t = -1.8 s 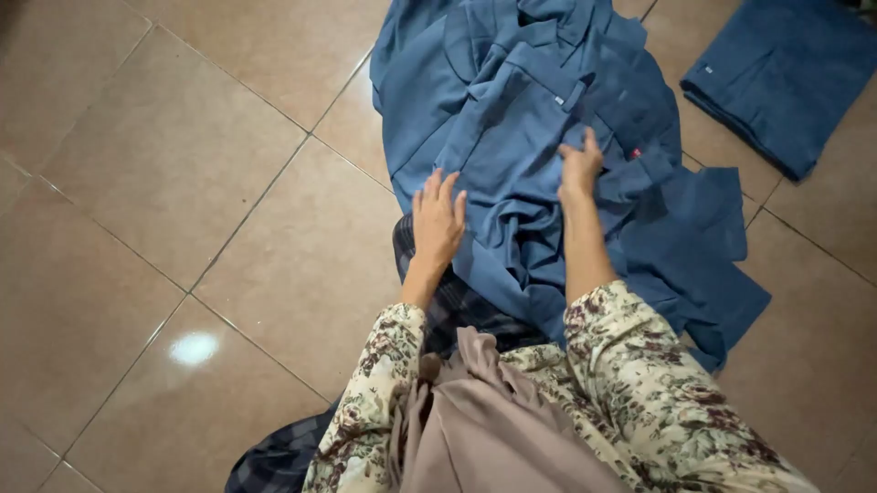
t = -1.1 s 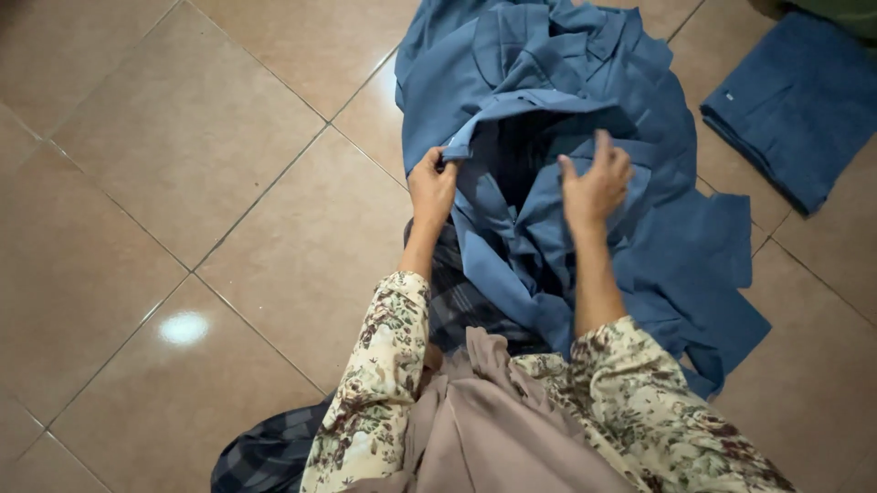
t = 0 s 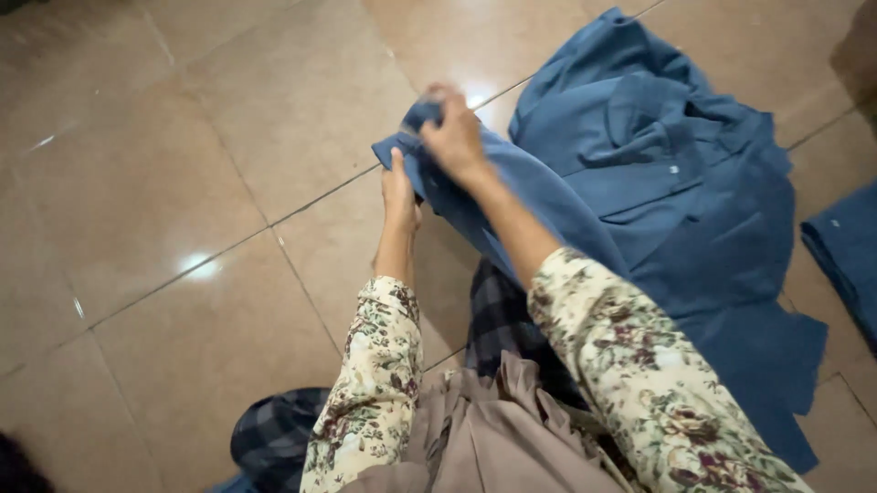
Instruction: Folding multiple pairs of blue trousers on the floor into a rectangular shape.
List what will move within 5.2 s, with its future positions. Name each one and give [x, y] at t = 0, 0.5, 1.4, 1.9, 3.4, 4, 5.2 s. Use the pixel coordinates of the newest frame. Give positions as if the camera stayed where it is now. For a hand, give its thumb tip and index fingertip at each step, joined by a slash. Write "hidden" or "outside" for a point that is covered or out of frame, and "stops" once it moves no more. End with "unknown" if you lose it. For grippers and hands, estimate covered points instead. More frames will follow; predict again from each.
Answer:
blue trousers: [528, 199] [502, 218] [427, 226] [361, 230] [300, 277] [313, 287] [290, 300]
left hand: [393, 153]/[411, 156] [394, 180]/[371, 187] [276, 151]/[278, 155] [174, 229]/[174, 242] [269, 300]/[295, 319] [204, 303]/[223, 308] [127, 338]/[137, 352]
right hand: [432, 124]/[432, 90] [417, 227]/[406, 191] [455, 282]/[417, 253] [391, 191]/[378, 189] [297, 316]/[291, 313] [460, 247]/[445, 239] [437, 264]/[437, 246]

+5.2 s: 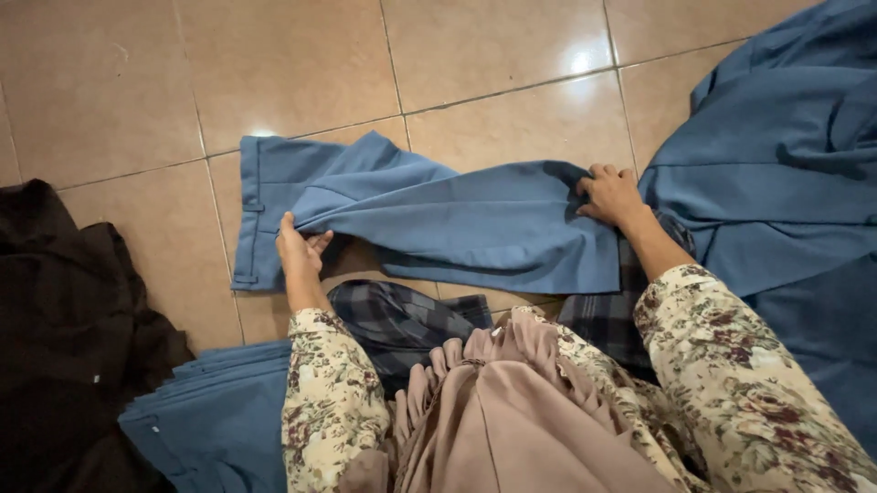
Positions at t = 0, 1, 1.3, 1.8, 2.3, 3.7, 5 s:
blue trousers: [425, 212] [404, 191] [370, 145] [404, 186] [400, 185] [410, 181] [410, 190]
left hand: [283, 210]/[284, 225] [236, 200]/[240, 231] [192, 207]/[199, 196] [298, 268]/[294, 283] [394, 246]/[389, 231] [370, 248]/[369, 249] [389, 226]/[389, 226]
right hand: [578, 214]/[584, 194] [606, 163]/[602, 146] [599, 82]/[584, 82] [600, 187]/[596, 188] [608, 174]/[604, 166] [613, 167]/[603, 149] [575, 174]/[597, 137]

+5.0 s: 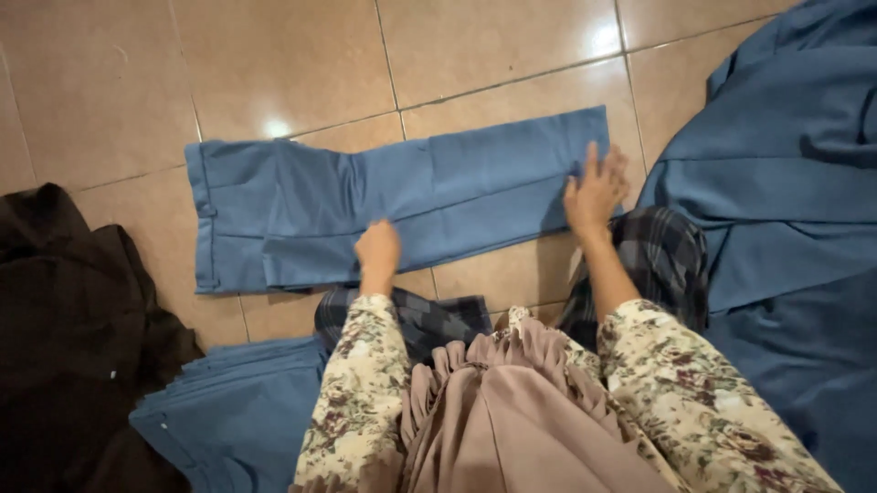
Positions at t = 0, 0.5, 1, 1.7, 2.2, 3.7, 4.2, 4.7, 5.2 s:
blue trousers: [404, 199] [389, 216] [398, 200] [398, 195] [450, 187] [383, 198] [387, 213] [391, 204] [394, 197]
left hand: [385, 234]/[385, 233] [446, 226]/[431, 197] [473, 264]/[463, 230] [446, 269]/[437, 240] [489, 261]/[486, 219] [417, 238]/[385, 214] [456, 246]/[406, 222] [461, 247]/[404, 223] [464, 245]/[405, 224]
right hand: [571, 181]/[592, 143] [537, 177]/[540, 147] [506, 216]/[504, 188] [579, 187]/[602, 159] [698, 171]/[688, 149] [492, 195]/[492, 177] [492, 206]/[491, 179] [447, 203]/[447, 173] [536, 134]/[538, 114]

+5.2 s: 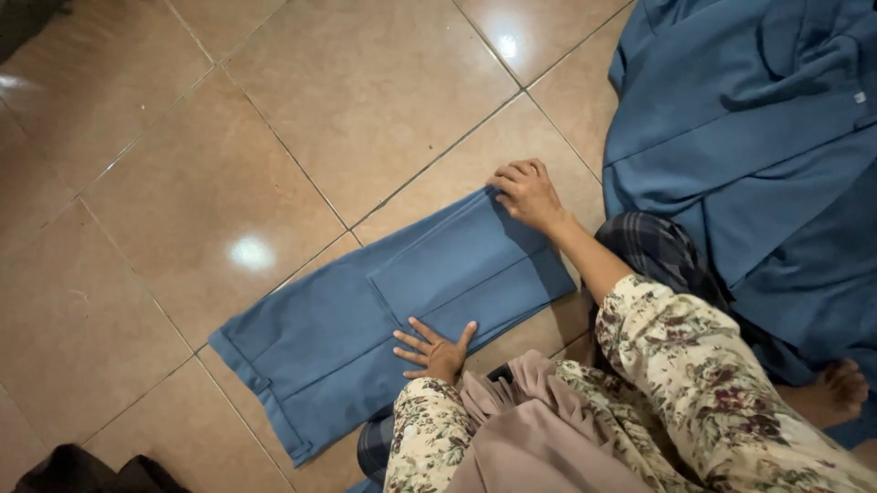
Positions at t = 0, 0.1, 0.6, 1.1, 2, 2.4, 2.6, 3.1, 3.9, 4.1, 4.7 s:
blue trousers: [391, 304] [389, 305] [382, 317] [385, 312] [388, 318] [398, 322] [399, 333] [479, 285] [451, 289] stops
left hand: [472, 321]/[410, 321] [472, 322]/[410, 321] [470, 319]/[409, 319] [472, 323]/[409, 323] [470, 336]/[409, 331] [474, 339]/[413, 330] [462, 351]/[413, 340] [533, 318]/[510, 291] [398, 336]/[404, 342] [407, 343]/[395, 337] [422, 354]/[384, 349]
right hand: [496, 199]/[491, 182] [497, 201]/[490, 187] [489, 254]/[490, 256] [457, 253]/[451, 228] [497, 287]/[492, 259] [541, 276]/[553, 245] [537, 297]/[551, 264] [615, 238]/[615, 212] [430, 366]/[413, 330] [450, 337]/[437, 317] [510, 287]/[500, 274]

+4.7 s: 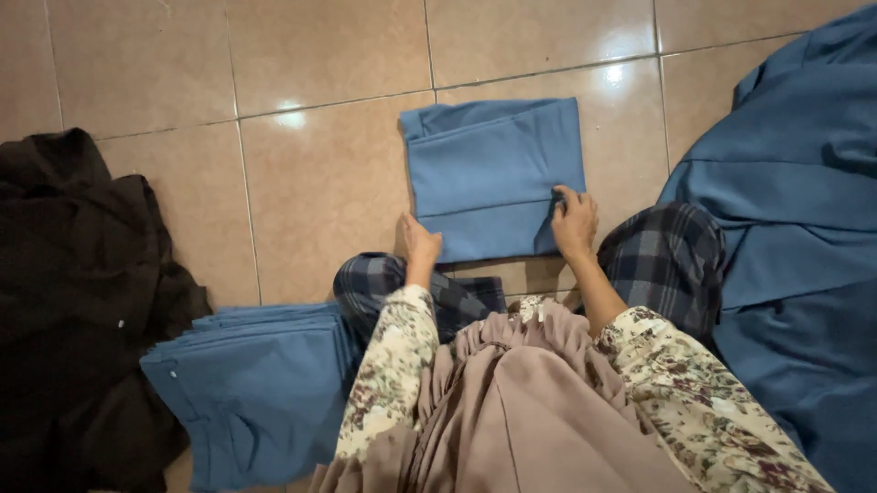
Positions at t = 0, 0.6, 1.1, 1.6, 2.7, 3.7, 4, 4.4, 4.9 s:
blue trousers: [496, 181] [485, 176] [492, 181] [495, 177] [495, 188] [464, 214] [500, 176] [512, 174] [536, 192]
left hand: [438, 234]/[405, 214] [486, 235]/[435, 199] [488, 240]/[436, 202] [491, 237]/[439, 199] [445, 228]/[409, 220] [447, 205]/[416, 192] [515, 213]/[514, 207] [459, 218]/[452, 215] [474, 203]/[458, 210]
right hand: [559, 206]/[556, 189] [517, 172]/[517, 146] [470, 181]/[463, 156] [484, 175]/[486, 144] [527, 222]/[533, 190] [502, 253]/[507, 241] [535, 216]/[531, 226] [558, 201]/[557, 217] [596, 216]/[601, 224]

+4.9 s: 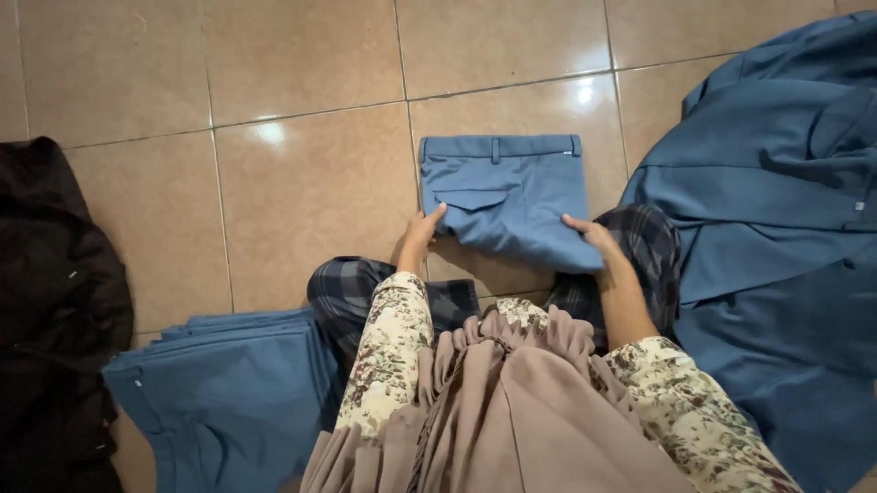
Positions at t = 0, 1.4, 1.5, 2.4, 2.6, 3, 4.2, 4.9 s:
blue trousers: [507, 196] [388, 154] [337, 183] [225, 359] [232, 362] [245, 367] [245, 367] hidden
blue trousers: [761, 212] [761, 212] [761, 212] [761, 212] [761, 212] [761, 212] [761, 212] [749, 195]
left hand: [448, 205]/[431, 212] [305, 204]/[304, 215] [256, 244]/[258, 254] [259, 433]/[258, 435] [285, 417]/[287, 423] [206, 446]/[178, 471] [500, 174]/[492, 149] [686, 209]/[694, 193]
right hand: [564, 219]/[568, 227] [453, 149]/[454, 136] [401, 169]/[400, 159] [271, 322]/[231, 297] [265, 311]/[225, 296] [245, 322]/[215, 302] [559, 189]/[579, 161] [810, 193]/[854, 189]

